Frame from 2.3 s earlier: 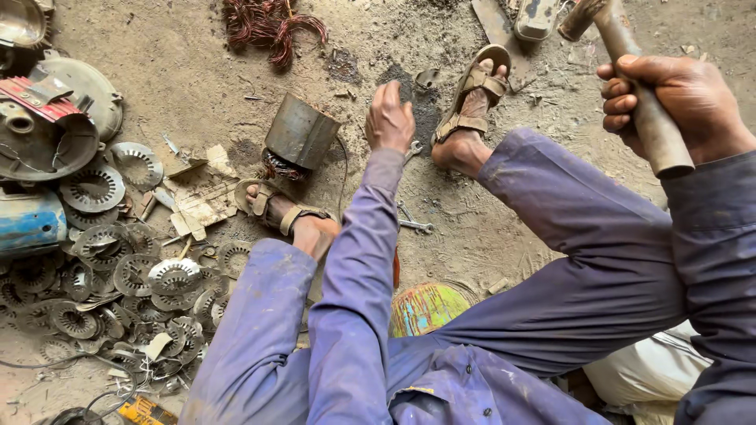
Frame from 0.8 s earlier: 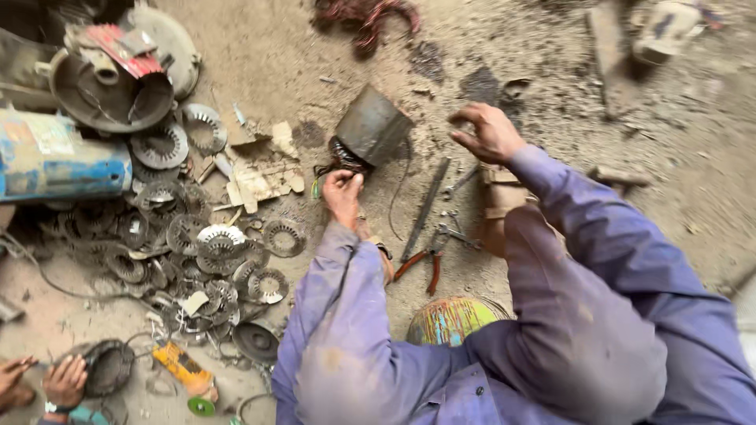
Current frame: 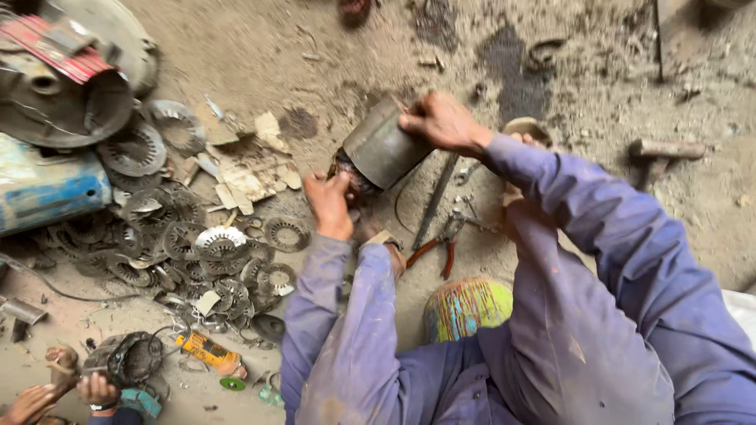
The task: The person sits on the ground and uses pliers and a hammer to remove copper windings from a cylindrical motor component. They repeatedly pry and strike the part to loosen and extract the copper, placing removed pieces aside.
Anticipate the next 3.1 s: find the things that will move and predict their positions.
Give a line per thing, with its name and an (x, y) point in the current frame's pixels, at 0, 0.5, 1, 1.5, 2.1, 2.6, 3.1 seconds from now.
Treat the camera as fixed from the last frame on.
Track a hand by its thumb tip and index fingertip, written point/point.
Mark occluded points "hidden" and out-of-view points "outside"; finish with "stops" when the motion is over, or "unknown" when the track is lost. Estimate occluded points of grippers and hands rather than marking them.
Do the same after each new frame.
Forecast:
cylindrical motor stator with copper windings: (383, 145) (369, 134) (357, 117) (352, 114) (354, 113) (313, 84) (314, 80)
left hand: (345, 174)/(328, 173) (317, 156)/(313, 158) (324, 151)/(299, 147) (317, 147)/(295, 145) (301, 148)/(281, 148) (247, 86)/(258, 87) (251, 78)/(259, 79)
right hand: (398, 118)/(413, 121) (426, 78)/(422, 85) (444, 126)/(442, 118) (451, 137)/(450, 130) (445, 150)/(445, 140) (455, 159)/(453, 151) (459, 162)/(457, 153)

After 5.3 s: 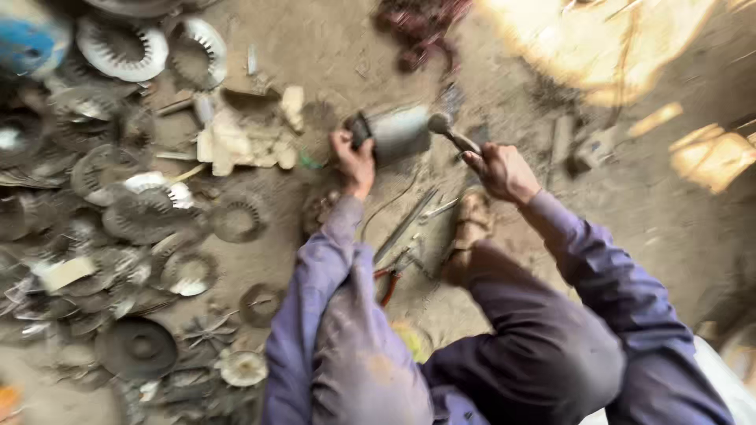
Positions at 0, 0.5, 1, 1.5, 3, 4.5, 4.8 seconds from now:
cylindrical motor stator with copper windings: (393, 133) (393, 130) (393, 131) (394, 130) (400, 152) (407, 122) (404, 116)
metal hammer: (458, 139) (457, 139) (465, 126) (471, 130) (574, 85) (488, 131) (490, 163)
left hand: (369, 132)/(347, 132) (370, 133)/(346, 134) (372, 134)/(348, 134) (371, 136)/(348, 136) (379, 173)/(361, 158) (377, 112)/(353, 100) (367, 105)/(349, 95)
right hand: (481, 145)/(489, 155) (467, 142)/(468, 146) (483, 130)/(476, 108) (475, 138)/(475, 158) (525, 125)/(513, 142) (501, 144)/(496, 169) (484, 153)/(477, 163)

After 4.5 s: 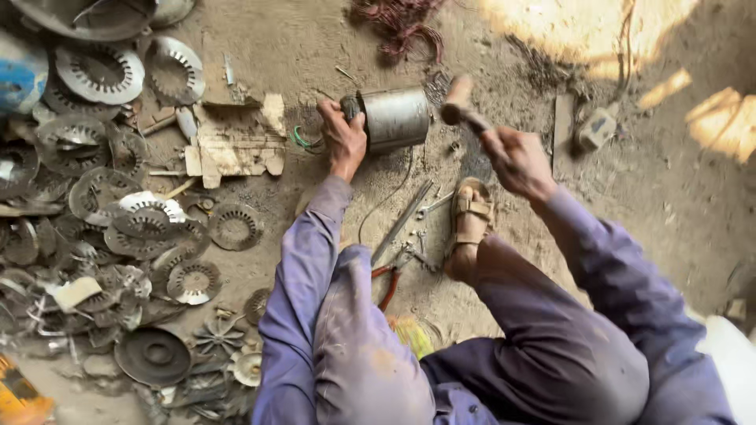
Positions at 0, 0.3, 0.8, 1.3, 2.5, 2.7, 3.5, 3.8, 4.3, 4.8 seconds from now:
cylindrical motor stator with copper windings: (391, 118) (389, 112) (379, 96) (380, 93) (377, 109) (365, 144) stops
metal hammer: (475, 122) (475, 156) (509, 119) (455, 85) (513, 107) (517, 151) (507, 256) (555, 253) (755, 313) (683, 282)
long steel chisel: (402, 222) (402, 222) (402, 222) (402, 222) (402, 222) (402, 222) (403, 219) (409, 206) (476, 185) (460, 143)
left hand: (361, 111)/(335, 100) (351, 104)/(331, 96) (349, 108)/(325, 105) (349, 97)/(323, 94) (348, 131)/(328, 131) (335, 154)/(317, 156) (396, 220)/(395, 214) (407, 203)/(404, 189) (518, 176)/(508, 178) (508, 137)/(492, 147)
right hand: (490, 133)/(488, 159) (469, 145)/(466, 155) (516, 138)/(493, 134) (459, 92)/(478, 104) (508, 118)/(510, 137) (508, 155)/(512, 175) (516, 254)/(522, 266) (548, 263)/(551, 275) (749, 323)/(713, 314) (648, 300)/(627, 291)

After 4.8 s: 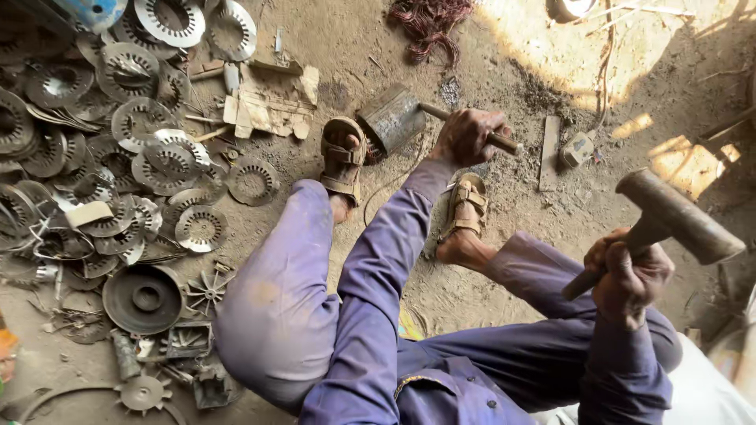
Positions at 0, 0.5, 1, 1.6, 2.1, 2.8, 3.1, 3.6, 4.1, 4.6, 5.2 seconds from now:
metal hammer: (650, 230) (605, 218) (676, 249) (716, 249) (693, 241) (646, 226) (631, 221) (600, 192) (622, 219) (605, 208) (571, 226)
left hand: (512, 123)/(497, 133) (508, 126)/(495, 135) (507, 125)/(494, 133) (503, 135)/(494, 140) (495, 134)/(498, 134) (502, 143)/(494, 151) (492, 135)/(492, 138) (501, 136)/(491, 139) (495, 132)/(489, 136) (498, 119)/(490, 123) (491, 114)/(487, 121)
right hand: (622, 245)/(605, 245) (587, 237)/(575, 240) (665, 299)/(635, 271) (685, 262)/(652, 239) (675, 283)/(636, 251) (625, 250)/(596, 235) (622, 262)/(590, 250) (582, 209)/(566, 217) (609, 249)/(580, 243) (577, 216)/(561, 232) (544, 208)/(536, 226)

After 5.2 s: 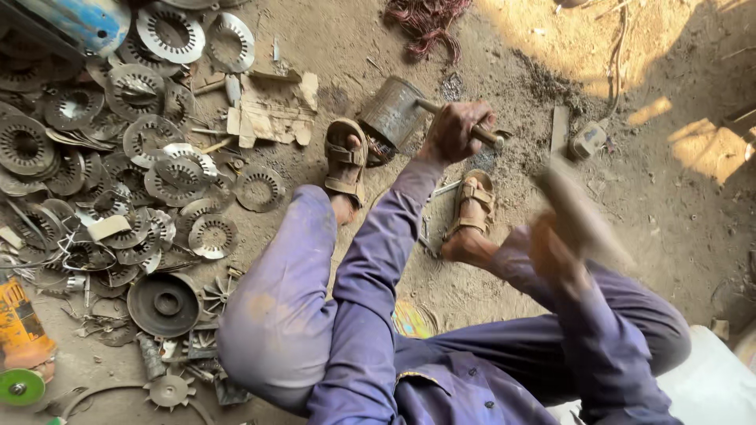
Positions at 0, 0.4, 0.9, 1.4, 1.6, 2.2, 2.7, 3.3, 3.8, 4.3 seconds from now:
cylindrical motor stator with copper windings: (391, 116) (391, 116) (391, 116) (391, 116) (391, 116) (391, 116) (391, 116) (407, 137) (414, 136) (418, 135)
metal hammer: (573, 224) (629, 250) (523, 178) (547, 161) (654, 244) (594, 160) (507, 202) (504, 201) (537, 165) (497, 160)
long steel chisel: (458, 123) (458, 121) (453, 114) (454, 102) (454, 105) (475, 128) (461, 189) (439, 175) stops
left hand: (490, 111)/(487, 118) (491, 113)/(486, 118) (489, 98)/(483, 107) (488, 93)/(484, 99) (491, 91)/(488, 98) (507, 146)/(490, 149) (451, 201)/(448, 206) (406, 165)/(376, 126) (417, 164)/(376, 122) (423, 163)/(381, 120)
right hand: (544, 207)/(537, 226) (565, 225)/(566, 188) (568, 209)/(551, 212) (542, 175)/(530, 186) (586, 204)/(557, 209) (586, 185)/(604, 193) (502, 214)/(514, 227) (496, 211)/(502, 216) (492, 160)/(486, 156) (475, 151)/(485, 141)

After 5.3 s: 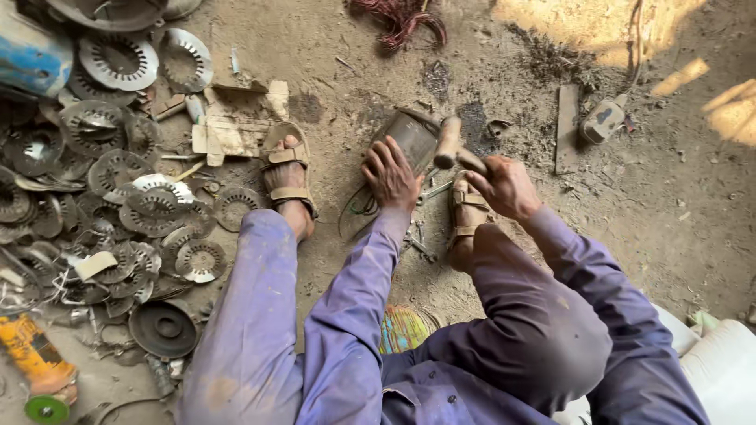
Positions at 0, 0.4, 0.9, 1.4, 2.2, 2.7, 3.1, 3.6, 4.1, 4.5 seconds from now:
cylindrical motor stator with copper windings: (406, 143) (417, 156) (419, 153) (419, 154) (422, 152) (427, 161) (429, 161) (429, 167) (425, 152) (419, 144)
metal hammer: (465, 157) (487, 201) (471, 182) (483, 177) (490, 180) (487, 188) (506, 160) (492, 128) (483, 177) (525, 146)
left hand: (424, 180)/(386, 135) (416, 170)/(419, 147) (412, 178)/(416, 150) (418, 161)/(418, 141) (419, 162)/(422, 137) (428, 200)/(407, 142) (432, 197)/(410, 147) (432, 196)/(409, 152) (427, 193)/(397, 131) (429, 173)/(390, 117)
right hand: (471, 177)/(486, 179) (501, 213)/(502, 202) (476, 198)/(492, 196) (482, 185)/(493, 191) (497, 193)/(501, 193) (488, 184)/(496, 179) (508, 170)/(516, 182) (493, 140)/(500, 156) (484, 190)/(488, 189) (515, 171)/(511, 173)

